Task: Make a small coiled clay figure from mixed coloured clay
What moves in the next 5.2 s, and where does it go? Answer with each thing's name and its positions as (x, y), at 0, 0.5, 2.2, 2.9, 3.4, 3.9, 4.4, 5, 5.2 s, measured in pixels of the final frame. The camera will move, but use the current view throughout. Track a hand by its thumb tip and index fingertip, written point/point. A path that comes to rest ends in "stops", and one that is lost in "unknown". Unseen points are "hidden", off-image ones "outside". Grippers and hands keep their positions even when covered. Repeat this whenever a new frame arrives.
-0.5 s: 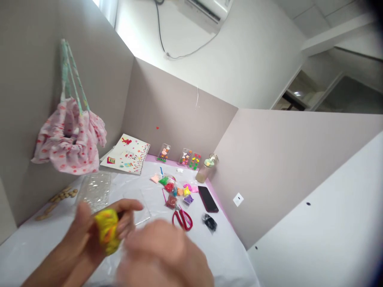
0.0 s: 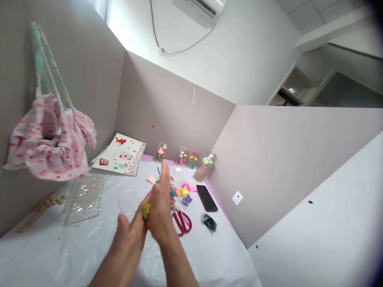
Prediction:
yellow-green clay roll: (146, 212) (121, 216) (137, 234) (131, 244) (127, 250) (139, 229) (141, 241) (140, 244) (138, 246)
right hand: (121, 201)/(137, 169) (111, 207)/(134, 176) (123, 208)/(144, 177) unknown

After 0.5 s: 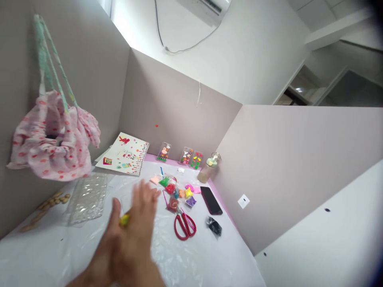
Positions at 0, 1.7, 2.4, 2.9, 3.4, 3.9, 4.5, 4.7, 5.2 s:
yellow-green clay roll: (124, 219) (141, 239) (134, 248) (131, 254) (143, 232) (144, 245) (144, 248) (142, 251) (157, 269)
right hand: (114, 210)/(137, 177) (126, 212)/(148, 178) unknown

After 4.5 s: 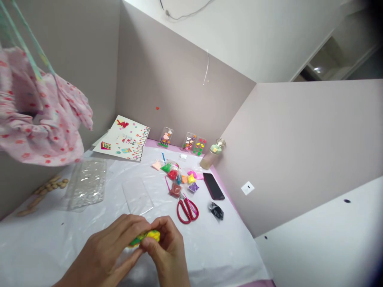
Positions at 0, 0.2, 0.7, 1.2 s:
yellow-green clay roll: (147, 238) (145, 240) (161, 260) (162, 237)
left hand: (144, 247)/(154, 231) (142, 244)/(150, 238) (133, 226)/(131, 227) (132, 217)/(130, 232)
right hand: (142, 238)/(149, 232) (139, 242)/(147, 237) (146, 254)/(149, 255) (167, 223)/(156, 231)

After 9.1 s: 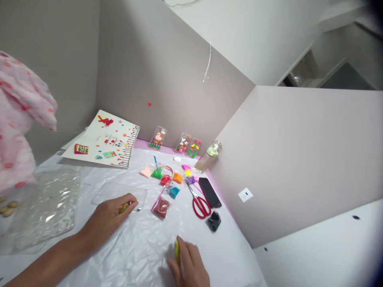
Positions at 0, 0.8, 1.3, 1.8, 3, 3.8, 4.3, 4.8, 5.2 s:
yellow-green clay roll: (177, 250) hidden hidden (179, 236) (172, 257) (177, 238) (180, 229) (183, 238) (186, 246)
left hand: (138, 203)/(134, 211) (140, 206)/(135, 214) (140, 204)/(136, 214) (138, 204)/(136, 212) (144, 204)/(140, 215) (140, 203)/(139, 212) (143, 207)/(140, 215) stops
right hand: (170, 261)/(173, 238) (155, 255)/(173, 222) (149, 261)/(168, 224) (156, 252)/(171, 223) (177, 234)/(182, 210) (140, 272)/(150, 223) (160, 240)/(173, 214) (138, 271)/(153, 222) (207, 225)/(201, 207)

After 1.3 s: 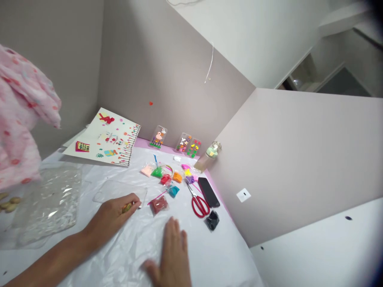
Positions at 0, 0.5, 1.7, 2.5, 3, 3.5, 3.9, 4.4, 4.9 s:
yellow-green clay roll: hidden (178, 233) (172, 253) (177, 235) (179, 226) (182, 235) (185, 243) stops
right hand: (148, 257)/(168, 221) (156, 248)/(171, 221) (177, 231)/(182, 208) (141, 267)/(151, 220) (160, 237)/(172, 211) (138, 266)/(153, 219) (206, 223)/(200, 206) (159, 264)/(177, 221) (187, 238)/(188, 213)

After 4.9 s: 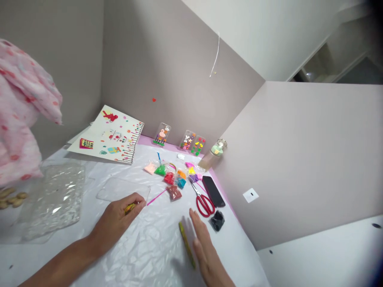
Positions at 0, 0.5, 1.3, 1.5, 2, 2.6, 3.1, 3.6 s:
yellow-green clay roll: (187, 244) (182, 225) hidden hidden hidden (190, 251) (190, 251) hidden
bag of brown clay: (174, 193) (174, 193) (174, 193) (174, 193) (174, 193) (157, 193) (172, 179) (179, 181)
pink sculpting stick: (157, 197) (157, 197) (157, 197) (157, 197) (157, 197) (152, 196) (159, 180) (170, 180)
left hand: (145, 202)/(142, 211) (145, 202)/(141, 211) (144, 202)/(141, 210) (143, 201)/(141, 209) (145, 203)/(144, 210) (146, 209)/(157, 207) (137, 206)/(152, 204) (143, 205)/(148, 202)
right hand: (189, 238)/(191, 212) (170, 238)/(180, 213) (178, 201)/(185, 191) (175, 202)/(181, 190) (170, 203)/(176, 190) (164, 203)/(157, 190) (162, 194)/(158, 190) (176, 212)/(181, 198)

